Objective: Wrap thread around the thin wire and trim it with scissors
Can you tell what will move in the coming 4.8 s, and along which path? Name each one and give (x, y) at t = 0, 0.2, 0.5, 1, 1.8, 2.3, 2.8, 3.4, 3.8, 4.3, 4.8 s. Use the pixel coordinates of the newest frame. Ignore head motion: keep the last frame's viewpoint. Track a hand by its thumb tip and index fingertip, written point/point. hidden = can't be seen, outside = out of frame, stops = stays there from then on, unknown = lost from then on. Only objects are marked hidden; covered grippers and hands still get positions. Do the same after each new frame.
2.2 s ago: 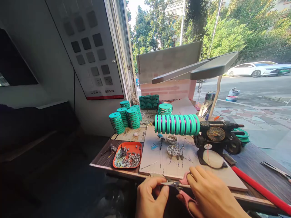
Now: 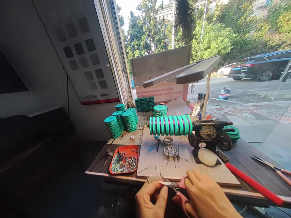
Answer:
pink-handled scissors: (178, 188) (178, 189) (180, 189) (198, 182) (203, 178) (211, 178) (208, 174) (203, 166) (202, 166) (204, 166) (187, 174)
thin wire with thread: (164, 184) (165, 184) (168, 184) (174, 184) (181, 179) (185, 180) (190, 181) (189, 174) (191, 175) (185, 170) (174, 159)
right hand: (182, 191)/(186, 191) (180, 190)/(186, 192) (181, 190)/(184, 199) (178, 190)/(176, 190) (184, 184)/(180, 184) (188, 187)/(193, 189) (192, 183)/(202, 187) (192, 173)/(201, 178) (193, 175)/(200, 180) (192, 171)/(201, 174) (190, 179)/(190, 179)

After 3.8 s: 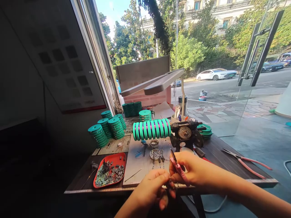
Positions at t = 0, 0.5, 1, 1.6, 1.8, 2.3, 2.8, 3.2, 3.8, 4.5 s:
pink-handled scissors: (178, 168) (180, 167) (169, 177) stops
thin wire with thread: (170, 178) (164, 174) (155, 164) (154, 166) stops
left hand: (172, 172)/(173, 186) (165, 169)/(162, 175) (157, 162)/(158, 168) (156, 165)/(158, 169) (158, 164)/(159, 169) stops
right hand: (171, 178)/(177, 181) (170, 174)/(179, 175) (171, 181)/(172, 181) (172, 185)/(172, 182) (172, 185)/(172, 183) (175, 186)/(175, 185) (179, 186)/(175, 185) (179, 186)/(175, 185) (170, 191)/(174, 183) (171, 193)/(177, 189)

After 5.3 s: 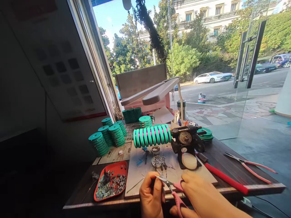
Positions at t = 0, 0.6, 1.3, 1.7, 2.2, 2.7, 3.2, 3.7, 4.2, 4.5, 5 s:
pink-handled scissors: (173, 189) (173, 189) (173, 190) (174, 189) (174, 189) (173, 189) (175, 190) (178, 194) (178, 192) stops
right hand: (176, 209)/(182, 199) (177, 202)/(180, 196) (178, 205)/(182, 199) (177, 203)/(184, 199) (176, 207)/(182, 197) (177, 201)/(181, 196) (176, 210)/(186, 206) (183, 216)/(198, 216) (180, 214)/(195, 217) (178, 213)/(187, 211) (179, 208)/(184, 201)

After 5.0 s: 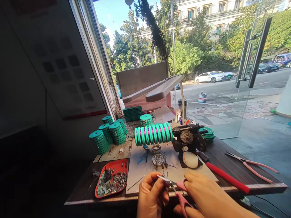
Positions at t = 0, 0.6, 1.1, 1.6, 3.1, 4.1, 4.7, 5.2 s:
pink-handled scissors: (177, 189) (178, 188) (179, 188) (179, 188) (177, 168) (177, 165) (176, 184) (176, 184)
thin wire with thread: (161, 177) (161, 177) (162, 176) (162, 177) (171, 182) (165, 178) (160, 176) (160, 175)
left hand: (165, 178)/(161, 176) (167, 175)/(164, 179) (167, 176)/(166, 178) (167, 177)/(166, 182) (177, 184)/(176, 179) (167, 176)/(170, 187) (163, 174)/(168, 184) (163, 175)/(166, 187)
right hand: (180, 206)/(185, 199) (183, 199)/(188, 197) (187, 198)/(190, 199) (188, 198)/(189, 197) (171, 176)/(176, 178) (172, 177)/(179, 177) (184, 191)/(181, 188) (186, 192)/(184, 190)

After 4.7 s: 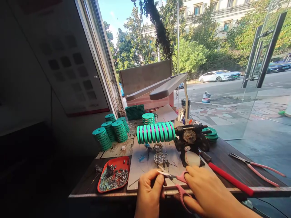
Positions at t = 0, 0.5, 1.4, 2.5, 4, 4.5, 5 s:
pink-handled scissors: (177, 182) (178, 182) (178, 182) (174, 182) (174, 185) (177, 188) (180, 191)
left hand: (165, 172)/(169, 182) (164, 172)/(167, 184) (166, 173)/(165, 182) (162, 173)/(163, 179) (163, 175)/(164, 184) (163, 177)/(165, 186) (163, 177)/(165, 187)
right hand: (185, 189)/(182, 186) (187, 191)/(185, 188) (186, 190)/(184, 186) (182, 192)/(186, 187) (183, 197)/(184, 191) unknown

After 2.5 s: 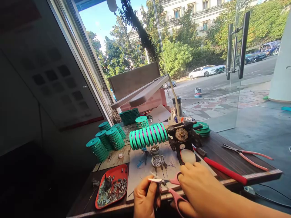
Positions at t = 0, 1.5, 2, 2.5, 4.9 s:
pink-handled scissors: (171, 187) (172, 189) (173, 193) (175, 197) hidden
left hand: (157, 180)/(160, 186) (157, 182)/(161, 191) (157, 184)/(161, 193) (157, 184)/(161, 194) unknown

